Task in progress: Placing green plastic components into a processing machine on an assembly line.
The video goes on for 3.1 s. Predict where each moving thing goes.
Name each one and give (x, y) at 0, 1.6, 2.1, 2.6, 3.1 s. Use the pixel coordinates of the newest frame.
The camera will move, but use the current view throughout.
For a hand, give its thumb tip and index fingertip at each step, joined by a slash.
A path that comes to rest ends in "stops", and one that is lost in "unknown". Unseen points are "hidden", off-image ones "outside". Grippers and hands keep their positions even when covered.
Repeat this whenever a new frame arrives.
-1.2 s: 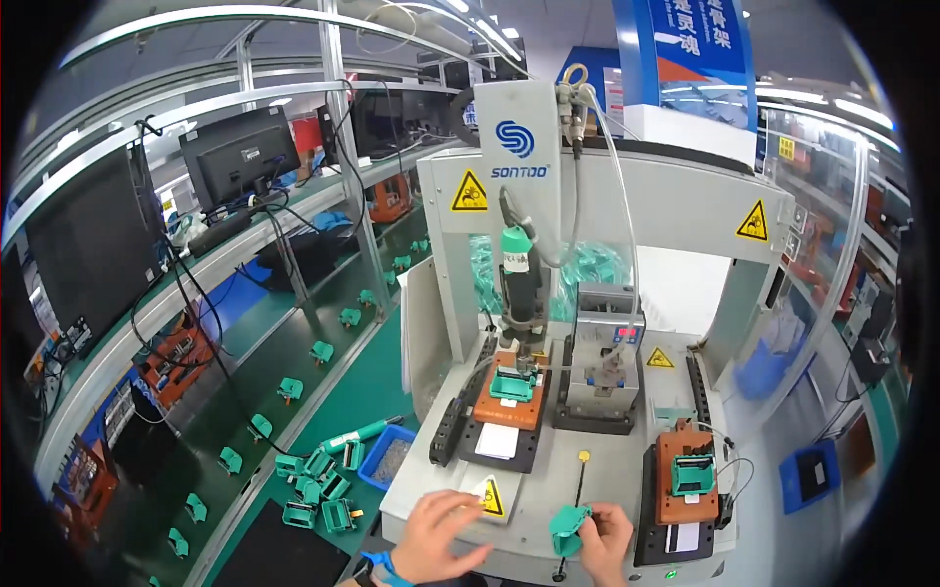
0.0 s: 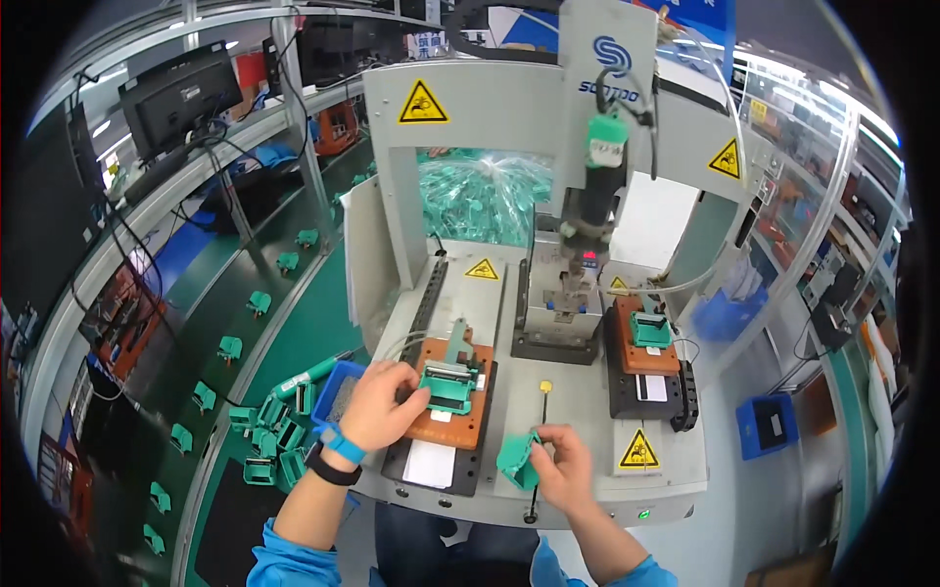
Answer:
green plastic housing: (448, 389) outside stops
green plastic housing: (519, 458) hidden hidden hidden (422, 402)
green plastic housing: hidden (150, 523) (211, 537) (339, 540) (557, 478)
left hand: (424, 392)/(411, 390) (160, 530)/(169, 545) (335, 559)/(299, 522) (365, 582)/(344, 546) (439, 552)/(415, 519)

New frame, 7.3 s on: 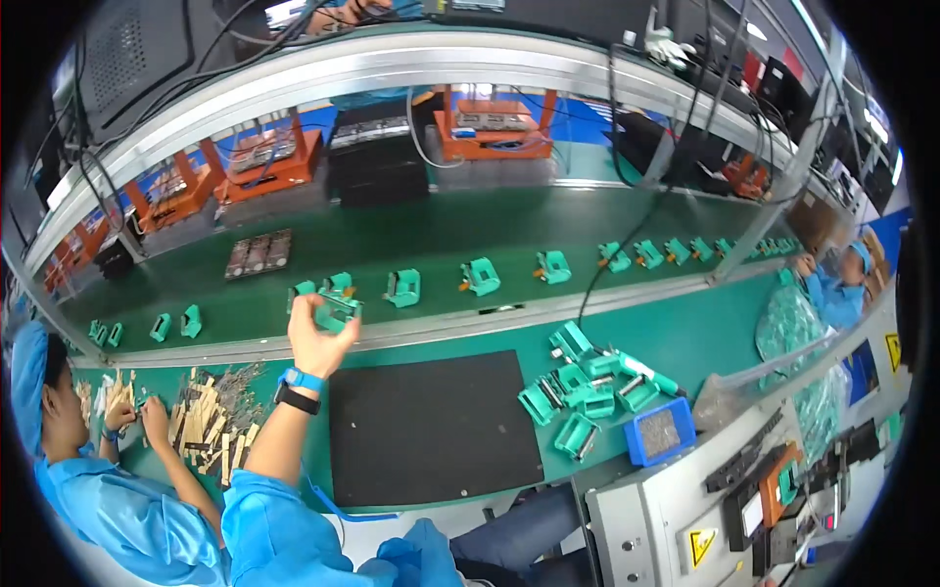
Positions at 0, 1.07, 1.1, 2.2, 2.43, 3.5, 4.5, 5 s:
green plastic housing: (789, 481) (789, 481) (789, 481) (346, 287) (239, 294) (257, 300) (248, 297) (248, 297)
green plastic housing: (336, 310) outside outside (743, 520) (753, 524) (755, 523) (752, 526) (788, 488)
green plastic housing: (339, 285) (339, 285) (339, 285) (339, 285) (339, 285) (339, 285) (274, 298) (386, 332)
left hand: (352, 321)/(321, 303) (696, 577)/(729, 544) (711, 556)/(732, 528) (324, 303)/(329, 314) (235, 305)/(237, 314) (278, 306)/(259, 319) (281, 303)/(251, 293) (395, 358)/(369, 345)
right hand: outside/(763, 581) outside outside (756, 515)/(766, 499) (745, 534)/(767, 506) (762, 528)/(774, 521) (752, 544)/(770, 538) outside/(757, 571)

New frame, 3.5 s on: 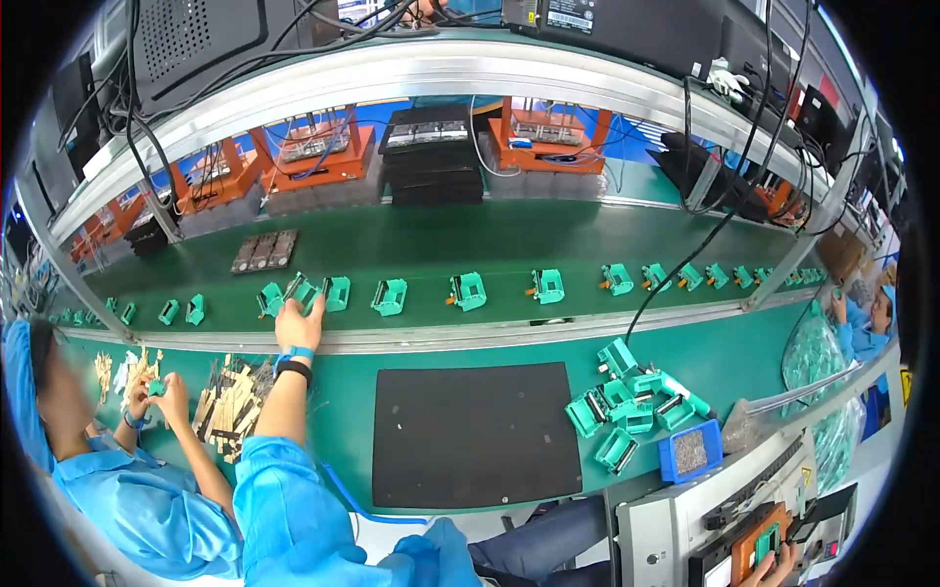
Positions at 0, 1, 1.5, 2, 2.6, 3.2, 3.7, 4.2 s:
green plastic housing: hidden hidden hidden hidden hidden (666, 419) (257, 320) (257, 320)
green plastic housing: (767, 546) (765, 548) (801, 513) stops
green plastic housing: (336, 292) (317, 290) (445, 336) outside hidden hidden hidden hidden
green plastic housing: (467, 291) (467, 291) (467, 291) (467, 291) (467, 291) (467, 291) (467, 291) (346, 287)
left hand: (323, 299)/(301, 310) (325, 296)/(293, 283) (452, 363)/(426, 348) unknown
right hand: (775, 550)/(785, 545) (764, 564)/(780, 560) outside outside unknown

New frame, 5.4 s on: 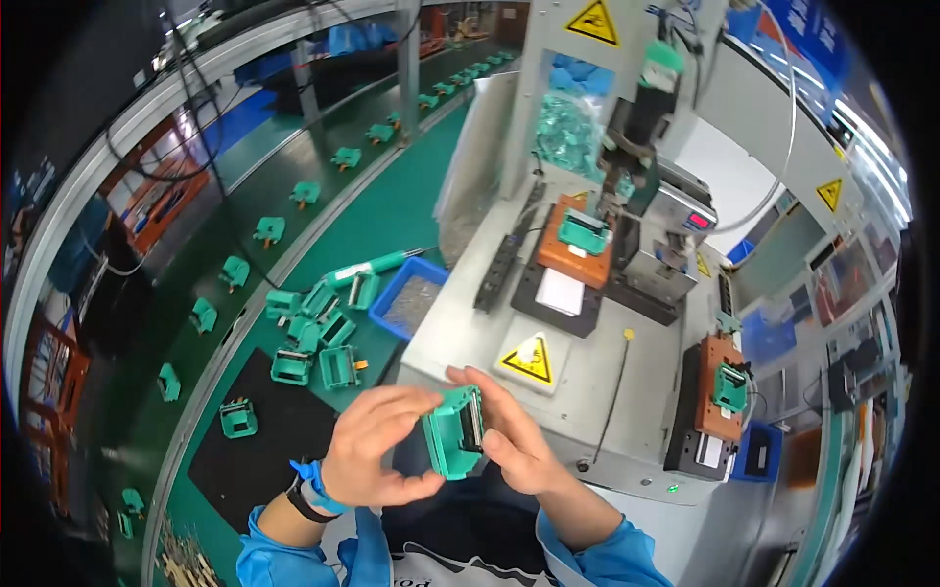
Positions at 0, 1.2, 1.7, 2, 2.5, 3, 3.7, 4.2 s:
green plastic housing: (583, 232) (557, 308) (238, 351) (145, 410) (142, 462) stops
green plastic housing: (455, 433) (592, 393) (555, 309) (572, 310) (552, 307) hidden hidden hidden
green plastic housing: (203, 316) (203, 316) (203, 316) (203, 316) (161, 413) (193, 404) (396, 432) (372, 430)
left hand: (442, 463)/(423, 408) (535, 306)/(513, 311) (219, 348)/(220, 368) (147, 428)/(154, 433) (161, 415)/(153, 423) (184, 434)/(172, 438) (389, 564)/(337, 557) (404, 575)/(357, 574)
right hand: (487, 436)/(472, 370) (634, 386)/(637, 372) (563, 292)/(565, 282) (583, 293)/(586, 280) (574, 308)/(577, 266) (493, 368)/(504, 319) (375, 486)/(353, 472) (365, 481)/(357, 472)

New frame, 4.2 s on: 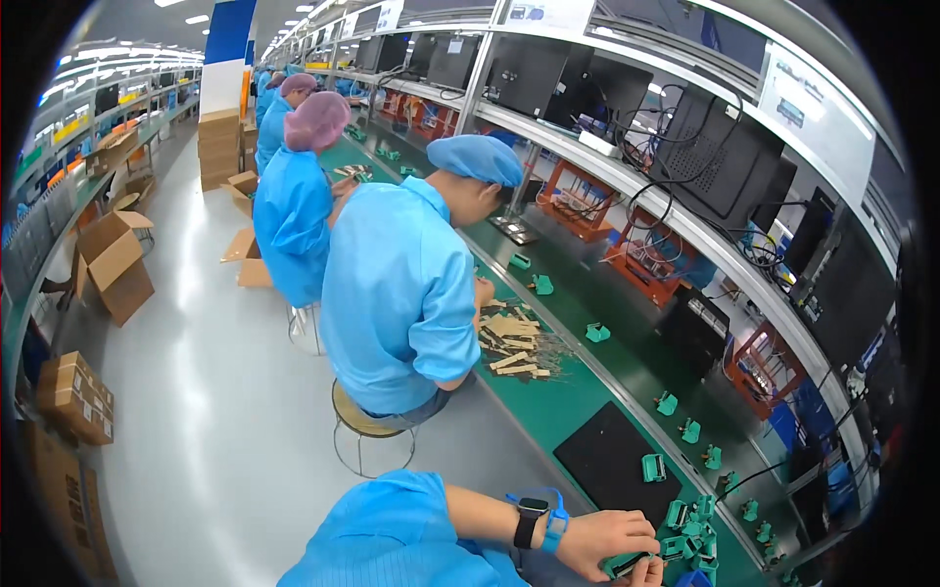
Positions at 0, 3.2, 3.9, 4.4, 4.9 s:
green plastic housing: (667, 404) (676, 441) (679, 462) stops
left hand: (615, 578)/(657, 553) (678, 446)/(670, 436) (678, 465)/(678, 448) (693, 462)/(679, 449) (682, 467)/(683, 447)
right hand: (642, 560)/(645, 556) outside (644, 521)/(674, 517) stops

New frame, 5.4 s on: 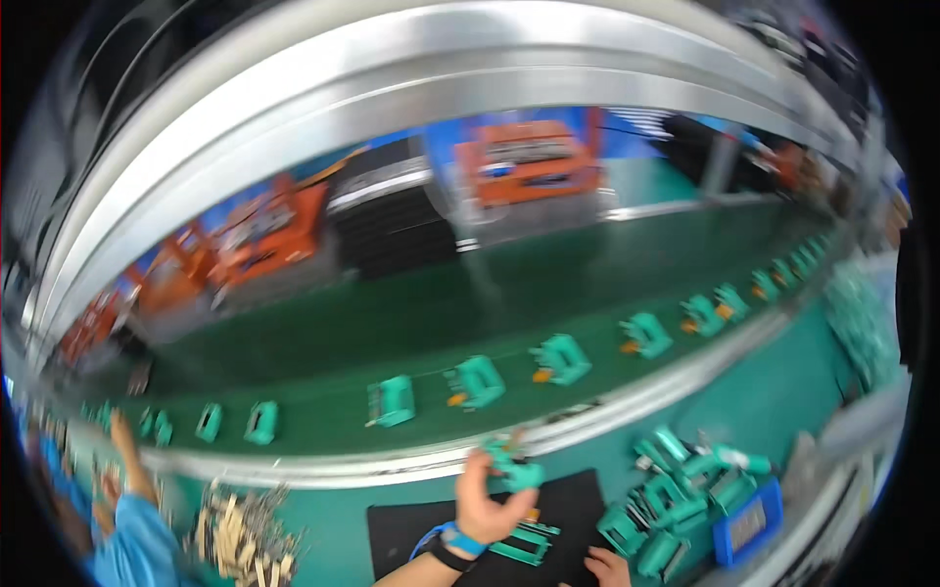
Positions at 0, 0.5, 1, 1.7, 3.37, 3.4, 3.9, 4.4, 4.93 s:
green plastic housing: hidden hidden hidden hidden (297, 405) (287, 404) (265, 440) stops
green plastic housing: (513, 465) (459, 431) hidden hidden hidden hidden hidden hidden hidden
green plastic housing: (391, 401) (391, 401) (391, 401) (391, 401) (391, 401) (391, 401) (301, 428) (458, 475) (593, 521)
left hand: (523, 487)/(501, 459) (473, 454)/(451, 426) outside unknown
right hand: (566, 586)/(587, 562) outside outside unknown

